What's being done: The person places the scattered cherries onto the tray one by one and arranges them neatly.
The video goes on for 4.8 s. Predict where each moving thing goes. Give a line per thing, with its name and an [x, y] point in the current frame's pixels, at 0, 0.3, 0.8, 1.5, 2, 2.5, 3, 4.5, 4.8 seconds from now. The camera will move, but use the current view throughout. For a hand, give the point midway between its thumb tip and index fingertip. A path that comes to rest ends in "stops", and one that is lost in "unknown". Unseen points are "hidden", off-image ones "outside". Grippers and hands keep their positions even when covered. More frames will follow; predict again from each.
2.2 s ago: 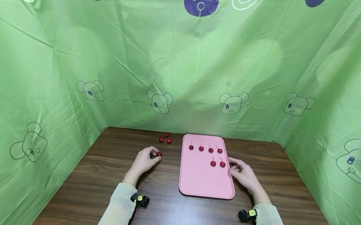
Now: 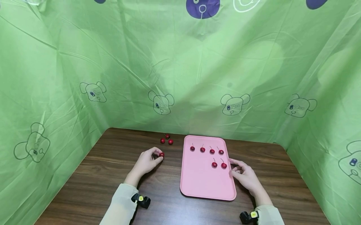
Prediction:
red cherry with stem: [161, 155] [162, 155] [162, 154] [163, 152] [172, 150] [189, 151] [198, 155] [204, 163] [204, 163]
left hand: [161, 158] [160, 157] [161, 156] [162, 154] [172, 152] [189, 153] [199, 157] [204, 165] [204, 165]

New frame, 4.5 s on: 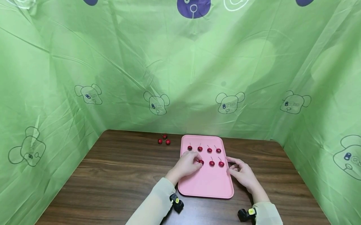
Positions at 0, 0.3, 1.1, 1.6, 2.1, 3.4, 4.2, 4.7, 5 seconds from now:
left hand: [201, 164] [201, 164] [202, 163] [201, 160] [192, 150] [160, 137] [159, 139] [159, 141] [160, 143]

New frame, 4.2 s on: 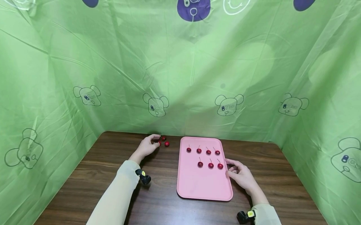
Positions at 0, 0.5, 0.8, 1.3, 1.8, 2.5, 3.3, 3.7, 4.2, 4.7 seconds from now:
red cherry with stem: [159, 143] [159, 143] [160, 144] [160, 145] [160, 147] [160, 149] [157, 147] [155, 147] [158, 143] [168, 143]
left hand: [158, 141] [158, 143] [159, 145] [159, 146] [159, 148] [159, 150] [156, 148] [155, 148] [158, 145] [168, 145]

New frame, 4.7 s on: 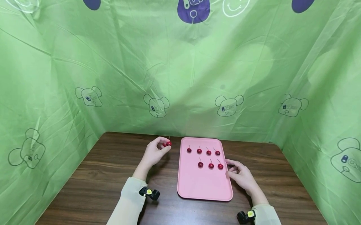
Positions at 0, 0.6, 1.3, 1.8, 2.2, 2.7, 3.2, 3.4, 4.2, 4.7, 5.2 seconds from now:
red cherry with stem: [168, 144] [183, 151] [188, 159] [189, 161] stops
left hand: [168, 145] [182, 153] [188, 161] [189, 163] [188, 164] [188, 164] [189, 164] [189, 163] [171, 150] [166, 150] [163, 150]

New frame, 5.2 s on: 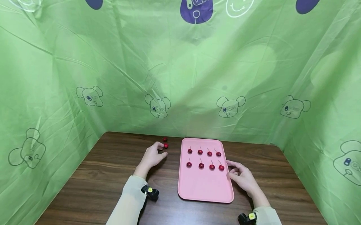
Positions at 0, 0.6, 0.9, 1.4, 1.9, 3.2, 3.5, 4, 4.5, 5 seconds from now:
red cherry with stem: [166, 146] [165, 146] [166, 146] [167, 147] [167, 147] [170, 144] [175, 145] [188, 149] [204, 155] [217, 171]
left hand: [163, 151] [163, 148] [165, 149] [166, 149] [166, 149] [169, 146] [176, 146] [188, 150] [204, 157] [217, 174]

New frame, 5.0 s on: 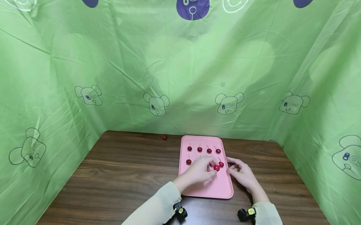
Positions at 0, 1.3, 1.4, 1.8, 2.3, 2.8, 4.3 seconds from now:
red cherry with stem: [217, 167] [223, 179] stops
left hand: [216, 171] [223, 181] [223, 181] [223, 182] [220, 180] [208, 164] [163, 135]

